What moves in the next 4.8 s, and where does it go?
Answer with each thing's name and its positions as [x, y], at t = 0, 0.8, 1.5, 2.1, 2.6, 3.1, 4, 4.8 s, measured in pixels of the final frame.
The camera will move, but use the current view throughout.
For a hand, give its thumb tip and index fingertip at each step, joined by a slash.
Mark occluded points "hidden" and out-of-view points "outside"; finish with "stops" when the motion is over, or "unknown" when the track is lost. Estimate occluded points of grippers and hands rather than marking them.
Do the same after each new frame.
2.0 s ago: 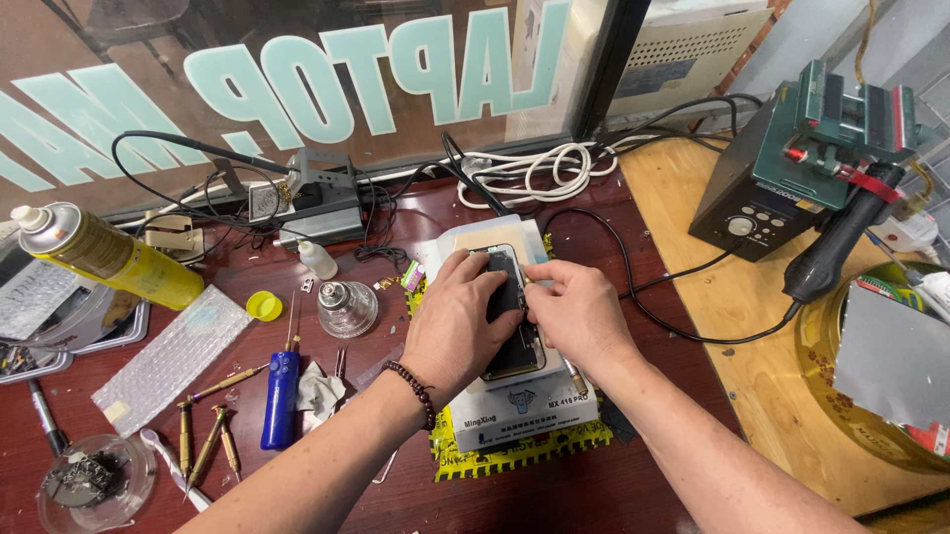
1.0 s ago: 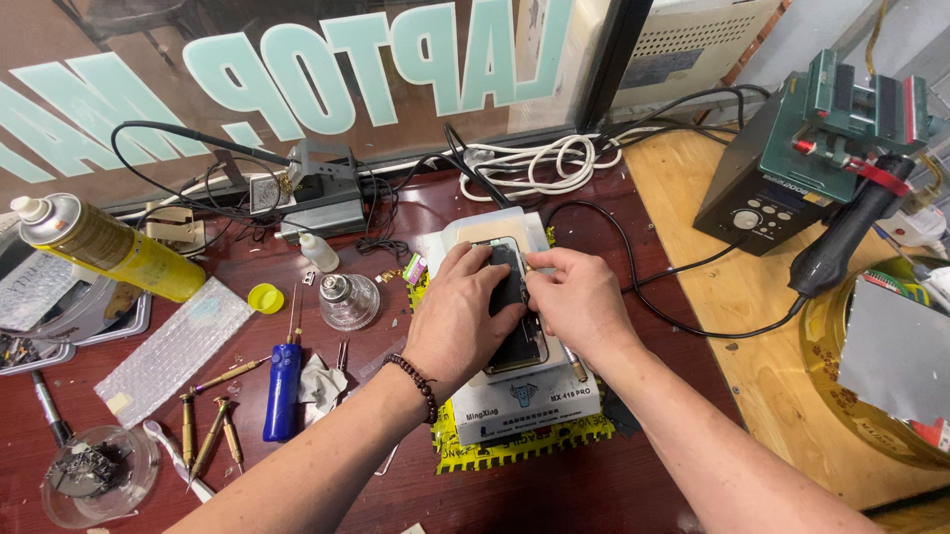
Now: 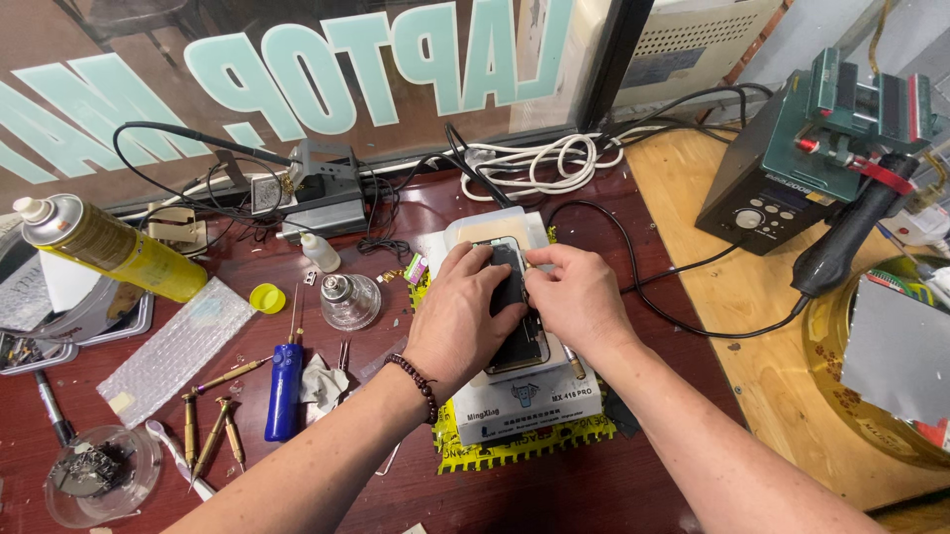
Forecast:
black phone screen panel: [512, 303] [512, 302] [505, 313] [505, 313] [502, 306] [504, 301] [489, 273] [488, 274]
metal craft knife with brass tip: [572, 359] [564, 342] [609, 319] [623, 389] [569, 273] [587, 258] hidden hidden
translucent white plastic sheet: [500, 228] [500, 228] [500, 228] [500, 228] [504, 294] [506, 290] [468, 263] [467, 263]
left hand: [518, 314]/[505, 274] [517, 313]/[507, 276] [520, 262]/[520, 255] [424, 176]/[417, 205] [500, 298]/[460, 277] [488, 292]/[466, 302] [508, 305]/[509, 283] [514, 311]/[505, 281]
right hand: [531, 276]/[528, 257] [528, 262]/[522, 247] [594, 269]/[589, 254] [572, 301]/[575, 279] [518, 253]/[538, 252] [552, 225]/[554, 233] [536, 299]/[536, 274] [539, 307]/[534, 292]

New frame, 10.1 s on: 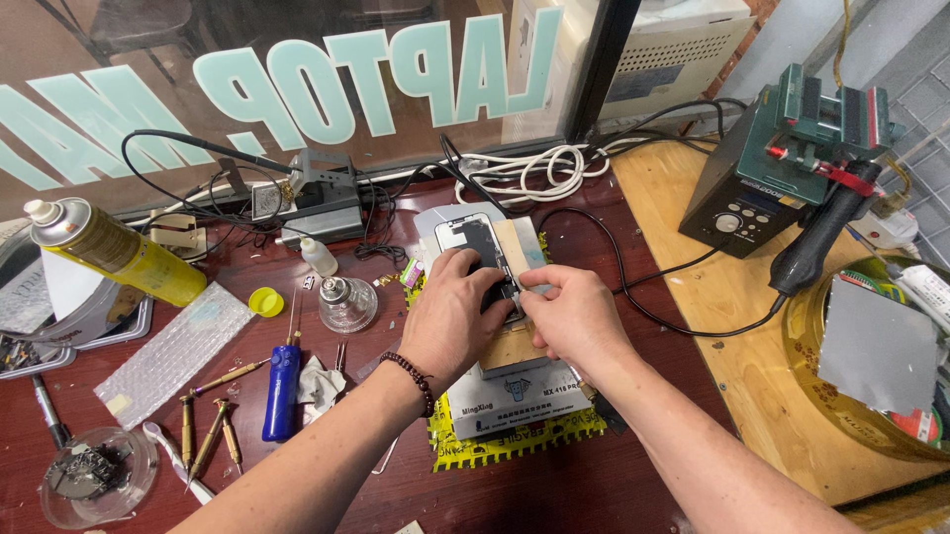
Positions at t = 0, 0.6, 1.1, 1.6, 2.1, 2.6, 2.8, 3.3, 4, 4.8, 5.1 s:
metal craft knife with brass tip: [579, 378] [578, 375] [581, 375] [584, 375] [570, 344] [559, 328] [556, 325] [564, 325] [491, 295] hidden hidden
left hand: [506, 308]/[500, 277] [505, 308]/[500, 278] [505, 307]/[497, 278] [506, 307]/[498, 277] [507, 307]/[499, 275] [509, 247]/[507, 257] [511, 250]/[514, 259] [512, 246]/[524, 265] [509, 266]/[503, 290] [546, 267]/[539, 306] [546, 280]/[535, 308]
right hand: [522, 299]/[521, 278] [521, 294]/[519, 278] [523, 302]/[521, 283] [524, 296]/[520, 281] [537, 283]/[529, 268] [522, 279]/[520, 284] [535, 272]/[528, 287] [535, 271]/[529, 286] [511, 236]/[507, 260] [559, 236]/[551, 260] [543, 248]/[544, 273]

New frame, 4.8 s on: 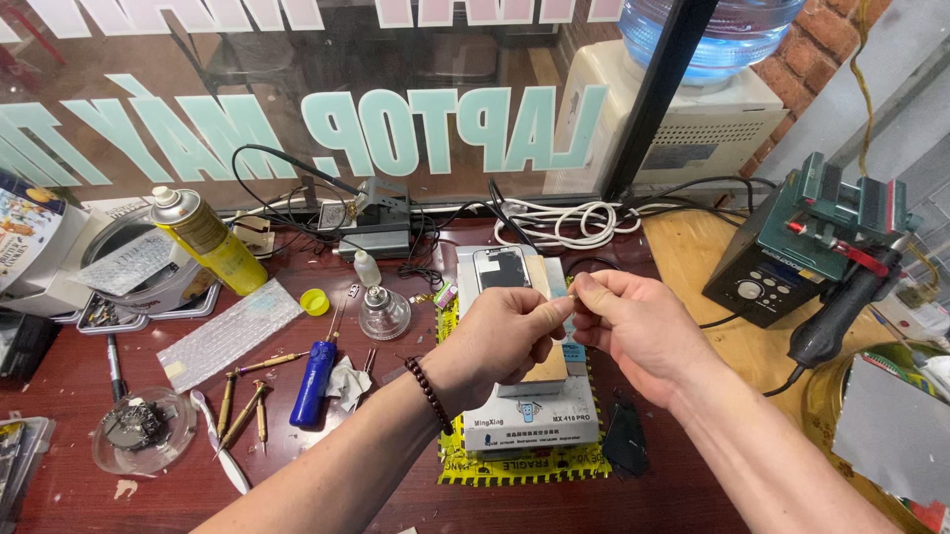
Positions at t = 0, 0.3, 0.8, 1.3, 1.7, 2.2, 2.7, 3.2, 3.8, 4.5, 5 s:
metal craft knife with brass tip: hidden hidden [458, 383] [393, 386] [346, 387] [291, 389] [293, 382] [281, 387] [245, 407] [265, 395] [200, 403]
left hand: [566, 301]/[556, 336] [565, 313]/[552, 338] [497, 328]/[492, 351] [371, 336]/[371, 355] [327, 346]/[325, 365] [315, 345]/[322, 360] [314, 342]/[318, 360] [317, 335]/[325, 353] [294, 333]/[296, 352] [304, 342]/[306, 351] [257, 348]/[253, 361]
right hand: [581, 276]/[572, 297] [566, 286]/[564, 309] [501, 302]/[496, 324] [377, 316]/[375, 337] [348, 327]/[345, 349] [329, 320]/[333, 339] [339, 304]/[339, 322] [332, 317]/[340, 332] [371, 284]/[375, 297] [330, 316]/[319, 319] [253, 326]/[270, 340]

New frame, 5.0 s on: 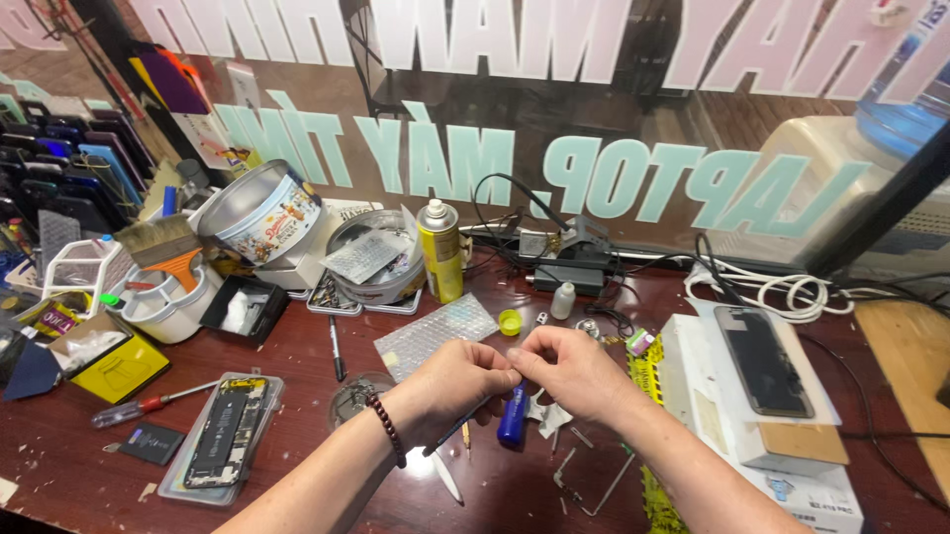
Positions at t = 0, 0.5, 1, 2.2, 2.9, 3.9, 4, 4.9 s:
metal craft knife with brass tip: [460, 420] [330, 346] [253, 303] [249, 318] [245, 321] [225, 343] [224, 341] [311, 312]
small clear plastic blade case: hidden hidden hidden hidden [263, 340] [270, 312] [269, 312] [356, 280]
left hand: [516, 378]/[510, 389] [375, 358]/[367, 360] [268, 311]/[271, 309] [258, 335]/[248, 323] [257, 325]/[256, 311] [257, 320]/[268, 314] [257, 318]/[268, 312] [348, 268]/[358, 291]
right hand: [514, 355]/[520, 371] [378, 327]/[391, 360] [386, 336]/[389, 348] [378, 322]/[379, 332] [392, 320]/[393, 331] [383, 326]/[384, 337] [383, 326]/[384, 337] [378, 263]/[378, 265]

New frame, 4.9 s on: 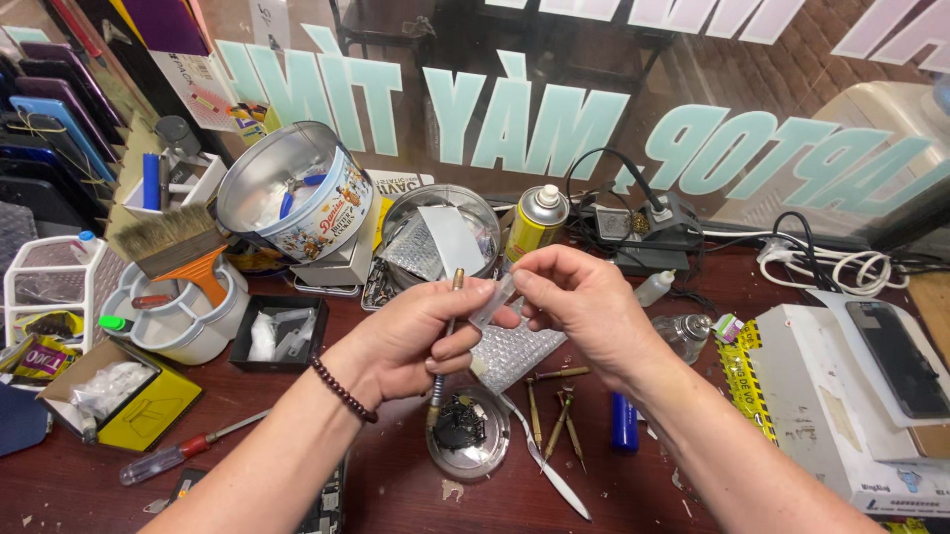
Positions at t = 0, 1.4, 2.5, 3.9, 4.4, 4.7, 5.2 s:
metal craft knife with brass tip: [445, 344] [519, 357] [517, 344] [518, 346] [428, 328] [283, 291] hidden
small clear plastic blade case: [494, 300] [571, 324] [584, 326] [568, 319] [453, 309] hidden hidden
small thin knife blade: hidden hidden hidden [588, 302] [575, 305] [544, 302] [555, 290]
left hand: [487, 285]/[502, 314] [572, 321]/[572, 340] [581, 332]/[570, 321] [574, 312]/[577, 301] [453, 277]/[457, 295] [324, 273]/[320, 287] [353, 271]/[353, 287]
right hand: [520, 277]/[513, 277] [593, 326]/[585, 315] [611, 303]/[602, 286] [601, 312]/[588, 290] [585, 318]/[570, 306] [554, 315]/[543, 301] [562, 300]/[556, 299]

